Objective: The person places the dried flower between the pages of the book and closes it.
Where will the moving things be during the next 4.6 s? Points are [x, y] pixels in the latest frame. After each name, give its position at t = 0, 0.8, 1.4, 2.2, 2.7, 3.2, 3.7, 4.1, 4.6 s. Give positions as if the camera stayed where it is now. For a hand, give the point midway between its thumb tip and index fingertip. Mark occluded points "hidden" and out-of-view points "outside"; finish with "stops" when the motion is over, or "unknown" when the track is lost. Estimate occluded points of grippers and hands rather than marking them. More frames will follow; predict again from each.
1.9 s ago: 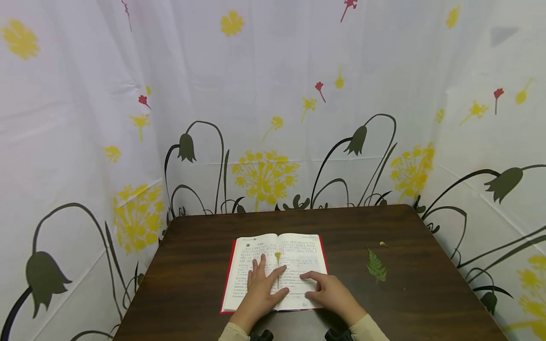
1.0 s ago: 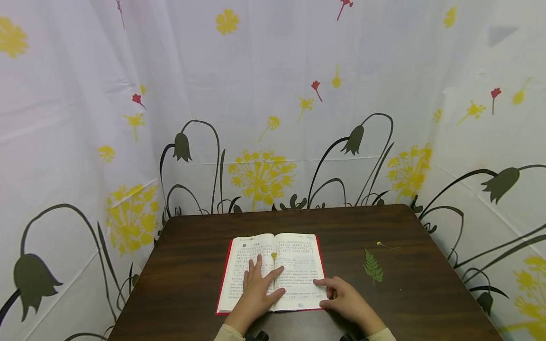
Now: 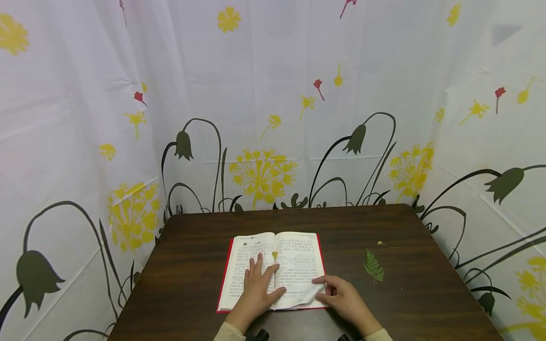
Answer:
right hand: [303, 287] [312, 268] [308, 268] [275, 282] [267, 286] [265, 289] stops

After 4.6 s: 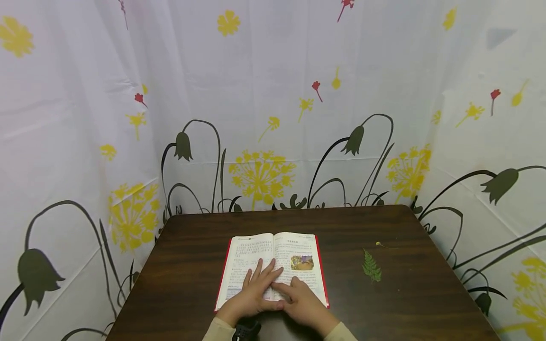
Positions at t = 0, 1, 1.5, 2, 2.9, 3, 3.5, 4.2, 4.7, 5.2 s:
green dried fern leaf: [371, 268] [371, 268] [371, 267] [369, 266] [364, 274] [364, 274] [364, 274] [357, 277] [360, 272] [358, 269]
right hand: [261, 292] [305, 291] [358, 280] [355, 285] [360, 285] [361, 284] [361, 285] [359, 286] [361, 283] [358, 277]

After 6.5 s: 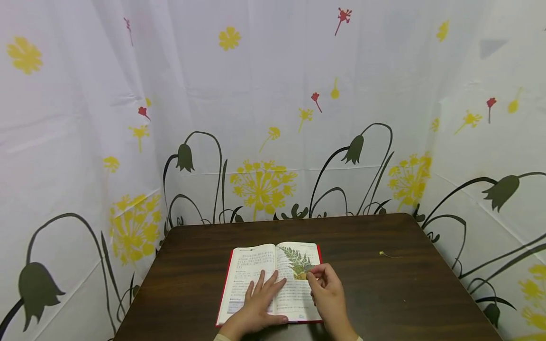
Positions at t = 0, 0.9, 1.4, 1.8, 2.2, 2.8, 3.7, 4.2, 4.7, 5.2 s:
green dried fern leaf: [297, 260] [296, 269] [288, 274] [287, 273] [284, 273] [284, 272] [281, 278] [282, 278] [282, 274] [281, 273]
right hand: [297, 271] [296, 278] [287, 284] [280, 289] [283, 288] [281, 290] [279, 290] [279, 290] [306, 298] [309, 300]

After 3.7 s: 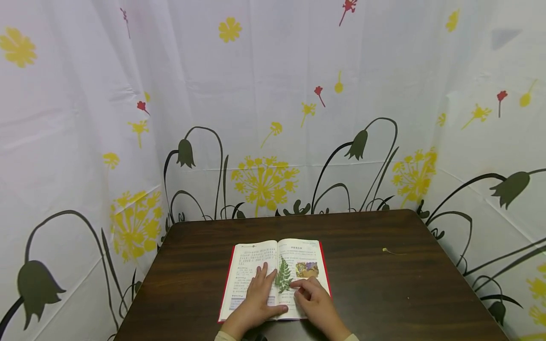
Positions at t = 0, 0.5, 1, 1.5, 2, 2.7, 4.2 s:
left hand: [272, 286] [273, 291] [273, 286] [277, 294] [277, 295] [277, 296] [271, 292]
right hand: [281, 287] [281, 287] [308, 296] [311, 297] [311, 296] [308, 296] [313, 266]

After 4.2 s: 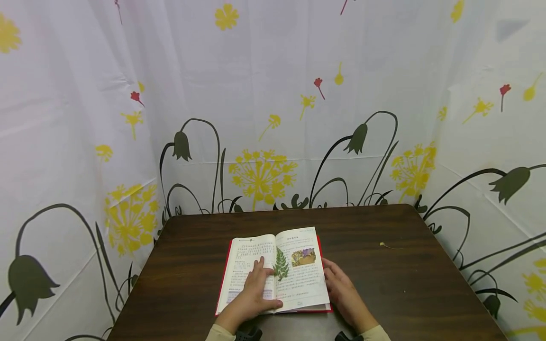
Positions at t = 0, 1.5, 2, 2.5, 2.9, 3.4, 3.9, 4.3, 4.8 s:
left hand: [268, 286] [259, 264] [249, 260] [238, 257] [229, 253] [265, 295] [273, 290] stops
right hand: [311, 261] [273, 288] [260, 303] [256, 309] [256, 309] [257, 309] [262, 309] [287, 306] [346, 260]

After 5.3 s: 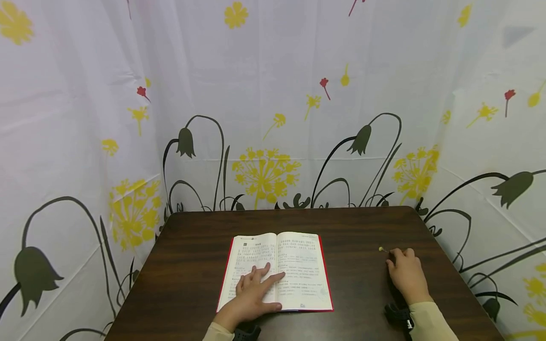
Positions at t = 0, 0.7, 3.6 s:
red-covered book: [276, 271] [276, 271] [294, 267]
small thin-stemmed dried flower: [384, 250] [337, 259] hidden
right hand: [377, 256] [329, 265] unknown

